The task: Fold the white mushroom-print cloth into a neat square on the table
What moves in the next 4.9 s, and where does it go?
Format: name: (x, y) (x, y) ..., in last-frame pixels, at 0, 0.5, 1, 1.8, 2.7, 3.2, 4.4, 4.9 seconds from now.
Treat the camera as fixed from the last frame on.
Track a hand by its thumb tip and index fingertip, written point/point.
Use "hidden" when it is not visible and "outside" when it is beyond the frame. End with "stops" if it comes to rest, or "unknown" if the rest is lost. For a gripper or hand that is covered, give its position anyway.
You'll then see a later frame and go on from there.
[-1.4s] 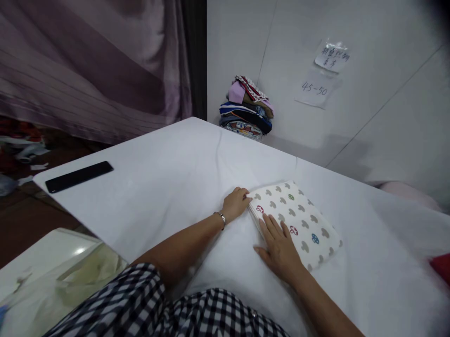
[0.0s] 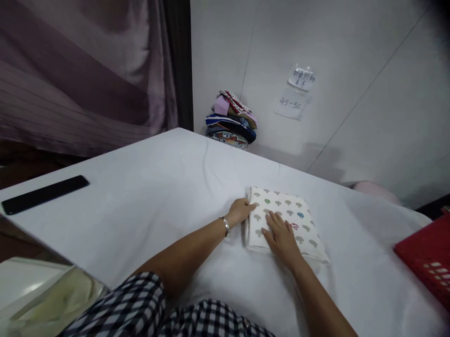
white mushroom-print cloth: (283, 220) (281, 218) (281, 217) (281, 219) (282, 219) (278, 222) (294, 226) (290, 226)
left hand: (256, 206)/(250, 211) (256, 199)/(251, 202) (255, 193)/(249, 195) (250, 213)/(245, 218) (247, 206)/(245, 206) (250, 215)/(246, 202) (268, 258)/(264, 251) (266, 230)/(261, 216)
right hand: (265, 229)/(265, 215) (269, 213)/(271, 202) (270, 212)/(273, 202) (245, 248)/(246, 228) (246, 257)/(234, 244) (308, 229)/(315, 218) (315, 280)/(301, 259) (306, 273)/(289, 253)

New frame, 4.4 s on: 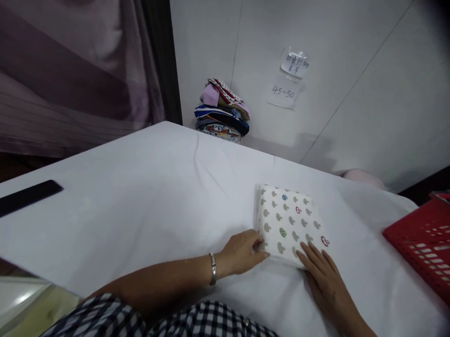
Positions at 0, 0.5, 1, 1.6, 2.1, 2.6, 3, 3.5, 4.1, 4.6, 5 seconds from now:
white mushroom-print cloth: (291, 221) (288, 221) (242, 201) (271, 230) (273, 227) (289, 232) (291, 231) (290, 231) stops
left hand: (266, 256)/(262, 248) (263, 227)/(257, 212) (220, 182)/(223, 174) (285, 195)/(297, 197) (242, 187)/(242, 184) (258, 226)/(253, 226) (260, 233)/(253, 234) (257, 226)/(253, 231) (258, 231)/(250, 243) (257, 229)/(254, 233) (255, 231)/(254, 235)
right hand: (312, 272)/(299, 252) (304, 266)/(287, 248) (282, 216)/(279, 205) (284, 288)/(281, 257) (295, 231)/(304, 217) (310, 235)/(312, 225) (264, 217)/(262, 221) (262, 218)/(262, 224) (263, 222)/(263, 227) (263, 222)/(264, 226) (259, 220)/(260, 226)

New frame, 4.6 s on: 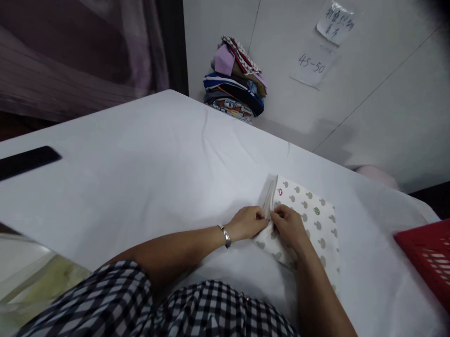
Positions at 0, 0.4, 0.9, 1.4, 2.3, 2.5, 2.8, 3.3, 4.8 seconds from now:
left hand: (266, 221)/(263, 224) (264, 222)/(262, 226) (263, 221)/(265, 224) (266, 220)/(262, 223) (264, 222)/(257, 224) (271, 220)/(261, 223) (272, 220)/(262, 223) (270, 220)/(261, 227) (267, 235)/(252, 245)
right hand: (273, 214)/(273, 218) (269, 212)/(269, 218) (272, 216)/(273, 218) (271, 216)/(273, 218) (292, 207)/(289, 204) (293, 203)/(291, 200) (288, 183)/(291, 175) (291, 182)/(291, 184) (279, 179)/(277, 175)

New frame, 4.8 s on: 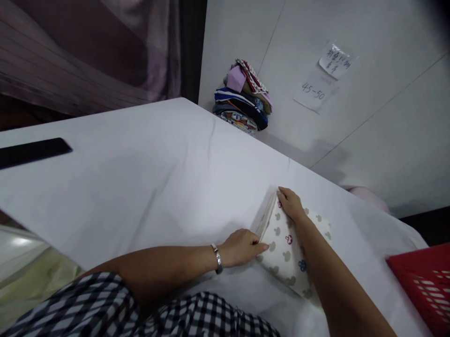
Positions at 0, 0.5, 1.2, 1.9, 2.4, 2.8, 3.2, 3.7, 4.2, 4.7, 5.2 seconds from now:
white mushroom-print cloth: (296, 241) (295, 241) (301, 247) (300, 247) (299, 247) (297, 246) (297, 246) (298, 245) (301, 248) (302, 249) (299, 246)
left hand: (267, 246)/(252, 256) (264, 239)/(250, 255) (266, 227)/(261, 231) (273, 214)/(264, 215) (271, 212)/(266, 214) (272, 205)/(267, 210) (274, 204)/(269, 205) (274, 203)/(268, 207) (270, 225)/(261, 226) stops
right hand: (279, 192)/(278, 188) (276, 197)/(279, 188) (266, 241)/(267, 224) (265, 244)/(263, 227) (267, 246)/(262, 232) (267, 246)/(263, 232) (256, 253)/(256, 234) (254, 254)/(253, 236) (255, 257)/(250, 240) (253, 259)/(246, 244) (281, 236)/(280, 222)

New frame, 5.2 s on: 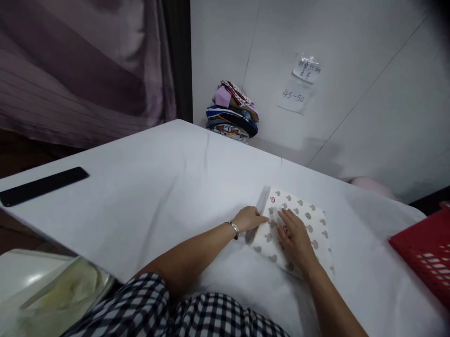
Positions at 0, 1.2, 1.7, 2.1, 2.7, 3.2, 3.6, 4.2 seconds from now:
white mushroom-print cloth: (295, 233) (292, 232) (292, 232) (294, 234) (282, 228) (281, 227) (278, 204) (279, 206)
left hand: (268, 219)/(260, 223) (267, 220)/(260, 222) (266, 221)/(260, 225) (266, 220)/(260, 224) (259, 210)/(253, 211) (272, 247)/(278, 251) (258, 210)/(260, 205) (244, 216)/(257, 213)
right hand: (277, 226)/(276, 214) (284, 209)/(286, 201) (267, 197)/(267, 190) (301, 209)/(303, 202) (309, 215)/(311, 207) (305, 210)/(306, 206) (304, 226)/(311, 220) (304, 249)/(302, 233)

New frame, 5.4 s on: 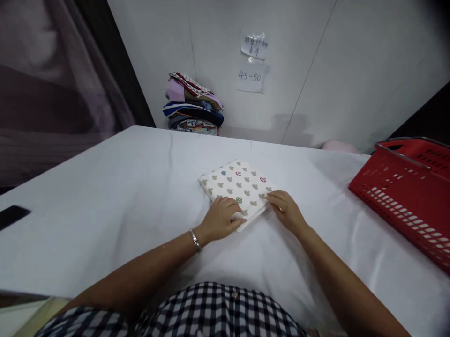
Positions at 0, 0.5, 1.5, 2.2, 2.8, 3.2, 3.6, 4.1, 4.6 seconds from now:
white mushroom-print cloth: (238, 189) (238, 189) (238, 189) (238, 189) (235, 189) (233, 189) (235, 189) (233, 188) (223, 181)
left hand: (241, 217)/(241, 212) (243, 220)/(243, 221) (231, 220)/(227, 216) (236, 219)/(231, 219) (229, 217)/(227, 212) (247, 215)/(245, 215) (255, 213)/(253, 214) (253, 215)/(258, 213) (200, 208)/(214, 201)
right hand: (272, 204)/(263, 199) (270, 204)/(261, 203) (261, 212)/(253, 209) (261, 215)/(256, 213) (271, 199)/(268, 199) (262, 206)/(267, 212) (263, 208)/(270, 214) (261, 212)/(265, 215) (266, 196)/(261, 188)

